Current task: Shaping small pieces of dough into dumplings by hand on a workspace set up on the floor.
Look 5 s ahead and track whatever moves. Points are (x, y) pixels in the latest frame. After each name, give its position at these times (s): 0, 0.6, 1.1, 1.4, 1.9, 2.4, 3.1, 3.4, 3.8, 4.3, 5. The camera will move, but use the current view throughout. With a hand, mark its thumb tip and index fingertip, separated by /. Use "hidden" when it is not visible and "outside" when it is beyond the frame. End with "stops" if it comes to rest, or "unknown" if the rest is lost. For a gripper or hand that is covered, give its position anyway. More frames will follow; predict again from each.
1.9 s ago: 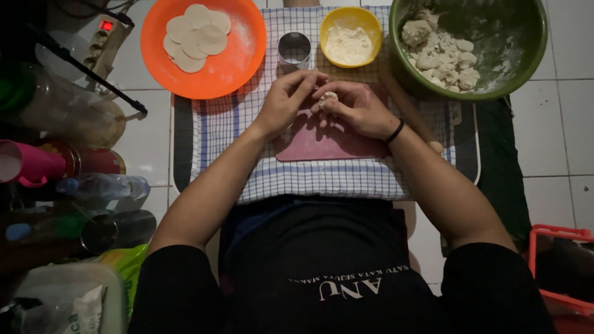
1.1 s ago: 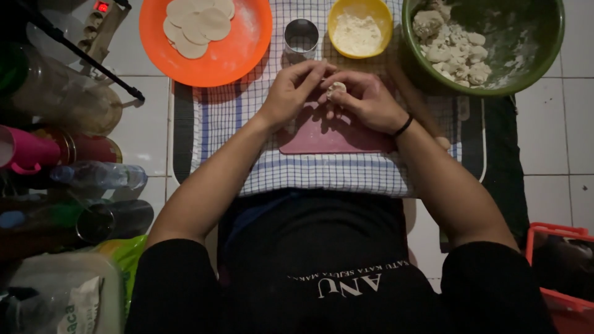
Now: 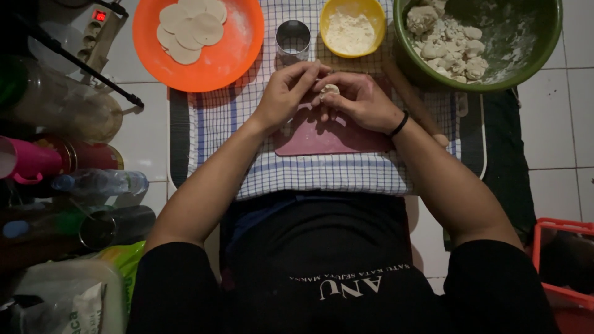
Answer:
right hand: (323, 97)/(312, 89) (323, 102)/(311, 81) (324, 101)/(313, 82) (323, 102)/(311, 81) (327, 91)/(314, 95) (319, 107)/(316, 90) (328, 93)/(317, 99) (319, 105)/(317, 100) (320, 97)/(315, 95) (323, 99)/(321, 105) (322, 97)/(323, 107)

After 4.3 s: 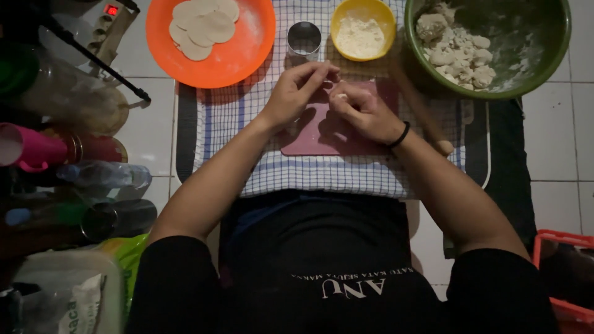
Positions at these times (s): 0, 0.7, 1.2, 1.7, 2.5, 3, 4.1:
left hand: (327, 65)/(340, 68) (323, 74)/(337, 74) (322, 76)/(336, 74) (325, 81)/(335, 75) (316, 72)/(331, 73) (318, 75)/(332, 77) (322, 75)/(334, 75)
right hand: (332, 102)/(330, 107) (332, 100)/(332, 110) (333, 102)/(329, 118) (337, 102)/(330, 99) (331, 108)/(322, 86) stops

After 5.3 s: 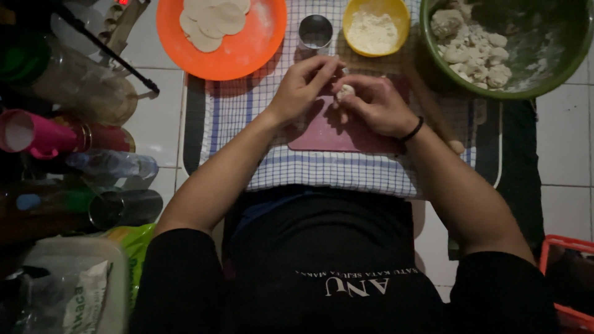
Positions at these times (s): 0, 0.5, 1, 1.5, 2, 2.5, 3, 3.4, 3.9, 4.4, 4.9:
small piece of white dough: (345, 93) (345, 81) (350, 85) (349, 83) (347, 88) (346, 90) (347, 89) (348, 84) (349, 90) (350, 89) (352, 81)
right hand: (341, 101)/(333, 93) (340, 102)/(333, 71) (346, 94)/(339, 86) (347, 93)/(336, 72) (348, 94)/(341, 83) (344, 101)/(336, 84) (341, 93)/(334, 94) (345, 90)/(337, 87) (344, 95)/(335, 82) (343, 94)/(335, 95) (344, 94)/(337, 74)

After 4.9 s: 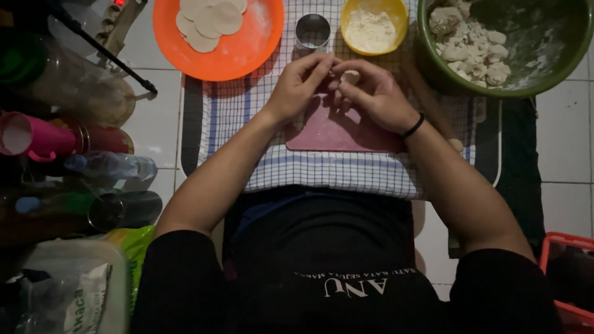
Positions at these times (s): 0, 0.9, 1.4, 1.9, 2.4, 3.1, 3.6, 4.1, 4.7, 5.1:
small piece of white dough: (349, 79) (345, 84) (339, 88) (339, 90) (344, 90) (339, 83) (340, 86) (338, 86) (347, 83) (342, 87)
left hand: (330, 64)/(344, 67) (327, 64)/(341, 65) (324, 65)/(339, 67) (333, 77)/(341, 74) (343, 119)/(344, 89) (335, 107)/(334, 89) (291, 94)/(286, 73) (258, 76)/(229, 48) (340, 82)/(340, 71) (340, 70)/(335, 96)
right hand: (342, 93)/(334, 72) (343, 88)/(334, 92) (345, 87)/(329, 76) (342, 102)/(329, 82) (336, 97)/(328, 91) (339, 97)/(328, 73) (341, 95)/(328, 80) (339, 96)/(327, 80) (344, 91)/(341, 74) (346, 90)/(347, 77)

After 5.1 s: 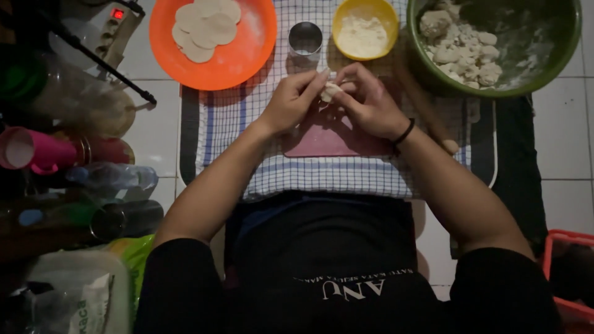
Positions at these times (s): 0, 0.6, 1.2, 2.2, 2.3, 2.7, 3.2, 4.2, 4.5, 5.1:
small piece of white dough: (330, 92) (335, 97) (336, 86) (332, 90) (334, 88) (331, 106) (329, 92) (336, 90) stops
left hand: (327, 76)/(323, 101) (332, 96)/(326, 109) (327, 83)/(327, 100) (325, 79)/(326, 95) (324, 79)/(324, 98) (330, 92)/(327, 113) (323, 77)/(318, 107) (328, 87)/(328, 103) (331, 90)/(330, 103) (307, 66)/(319, 92)
right hand: (335, 95)/(335, 82) (333, 99)/(337, 83) (340, 88)/(337, 98) (325, 98)/(335, 110) (328, 96)/(337, 110) (327, 109)/(335, 119) (324, 102)/(331, 115) (354, 74)/(340, 115) (349, 78)/(330, 81) (352, 85)/(324, 79)

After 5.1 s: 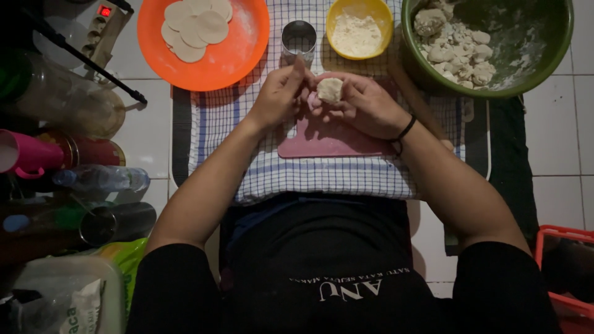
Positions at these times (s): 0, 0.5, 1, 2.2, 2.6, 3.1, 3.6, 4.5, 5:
small piece of white dough: (329, 90) (326, 96) (330, 95) (322, 98) (321, 96) (322, 97) (327, 103) (320, 98) (321, 93)
left hand: (300, 64)/(312, 91) (299, 63)/(318, 87) (302, 63)/(317, 88) (295, 60)/(318, 81) stops
right hand: (345, 83)/(317, 77) (331, 98)/(315, 86) (327, 94)/(318, 98) (319, 109)/(306, 94) (321, 117)/(306, 86) (321, 107)/(308, 98) (321, 106)/(316, 108) (322, 114)/(314, 91) (322, 111)/(309, 80)

